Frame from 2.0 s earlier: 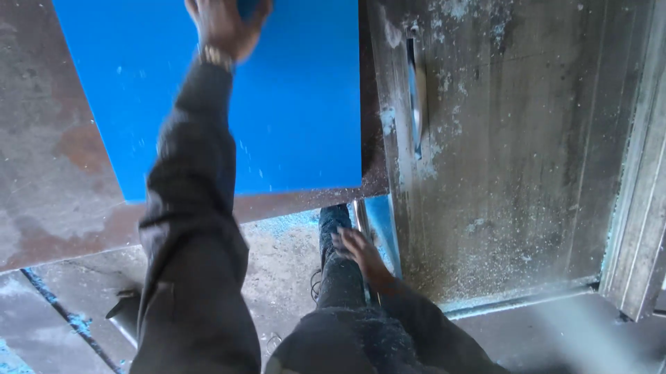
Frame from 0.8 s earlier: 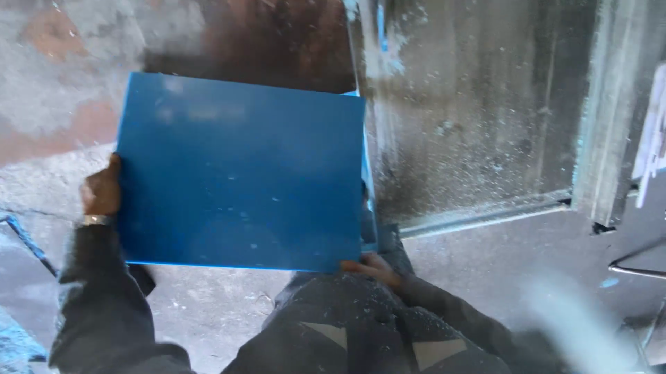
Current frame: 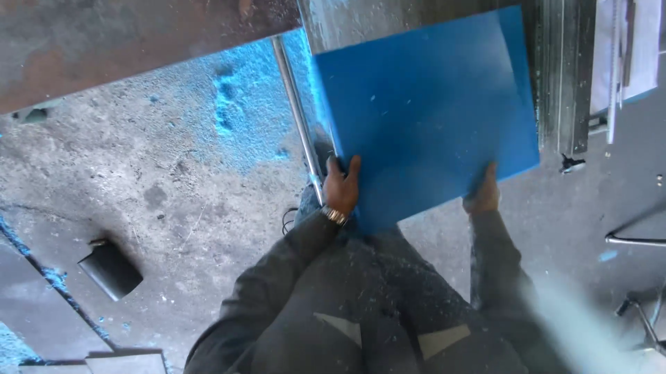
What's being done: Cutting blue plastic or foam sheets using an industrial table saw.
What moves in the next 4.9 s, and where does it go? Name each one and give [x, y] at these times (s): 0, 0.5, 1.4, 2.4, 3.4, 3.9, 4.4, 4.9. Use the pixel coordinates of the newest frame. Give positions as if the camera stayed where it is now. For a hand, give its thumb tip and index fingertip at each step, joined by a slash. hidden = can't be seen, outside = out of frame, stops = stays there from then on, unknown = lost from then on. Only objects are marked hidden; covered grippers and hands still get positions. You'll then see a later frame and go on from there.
blue plastic sheet: [429, 116] [457, 73] [456, 43] [442, 33] [445, 39] [445, 33] [442, 23] [444, 16]
left hand: [355, 162]/[340, 162] [371, 114]/[357, 116] [377, 124]/[355, 112] [428, 118]/[435, 91] [428, 127]/[438, 84] [433, 126]/[439, 79] [436, 120]/[440, 74] [432, 113]/[438, 68]
right hand: [494, 166]/[480, 158] [506, 128]/[475, 141] [450, 138]/[458, 93] [438, 140]/[446, 82] [441, 136]/[448, 79] [443, 130]/[451, 72] [442, 124]/[451, 68] [440, 120]/[448, 64]

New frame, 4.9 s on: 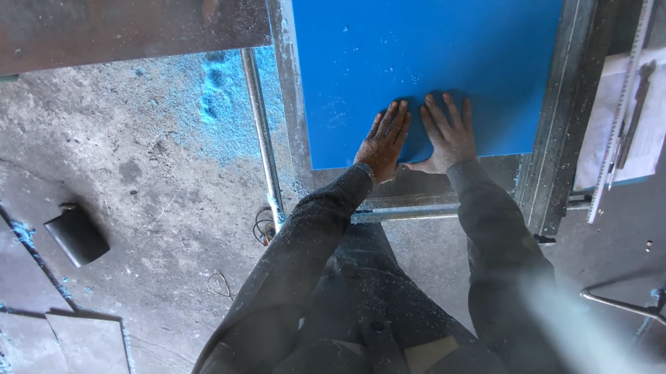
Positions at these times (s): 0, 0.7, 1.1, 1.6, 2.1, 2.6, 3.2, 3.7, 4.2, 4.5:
blue plastic sheet: [425, 57] [425, 45] [426, 34] [425, 22] [425, 11] outside outside outside outside outside
left hand: [400, 156]/[409, 114] [396, 153]/[406, 98] [397, 141]/[407, 87] [400, 132]/[408, 72] [401, 117]/[409, 53] [399, 95]/[409, 33] [399, 168]/[403, 127] [387, 170]/[404, 126] [393, 166]/[404, 123] [396, 150]/[403, 100]
right hand: [407, 166]/[423, 109] [407, 154]/[422, 94] [406, 144]/[424, 81] [407, 131]/[424, 67] [408, 114]/[426, 49] [408, 97]/[427, 24] [402, 67]/outside [401, 45]/outside [404, 27]/outside [406, 12]/outside

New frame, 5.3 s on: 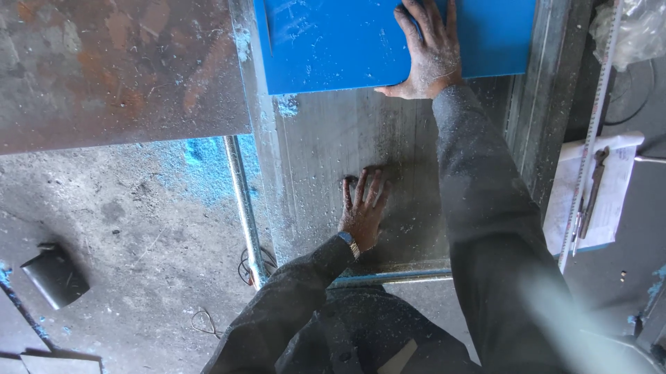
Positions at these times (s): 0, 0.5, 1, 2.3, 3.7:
blue plastic sheet: [393, 21] [392, 1] outside hidden outside
left hand: [386, 229]/[388, 183] [380, 224]/[384, 182] [382, 227]/[386, 181] [30, 278]/[37, 266] outside
right hand: [384, 88]/[400, 14] [383, 61]/outside outside [52, 292]/[64, 278] outside

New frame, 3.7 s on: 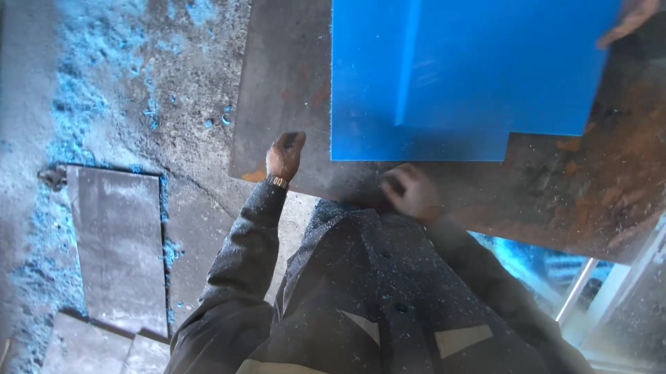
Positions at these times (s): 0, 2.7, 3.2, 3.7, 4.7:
small stack of blue plastic sheets: [416, 83] outside outside outside outside
left hand: [304, 136]/[298, 136] outside outside outside outside

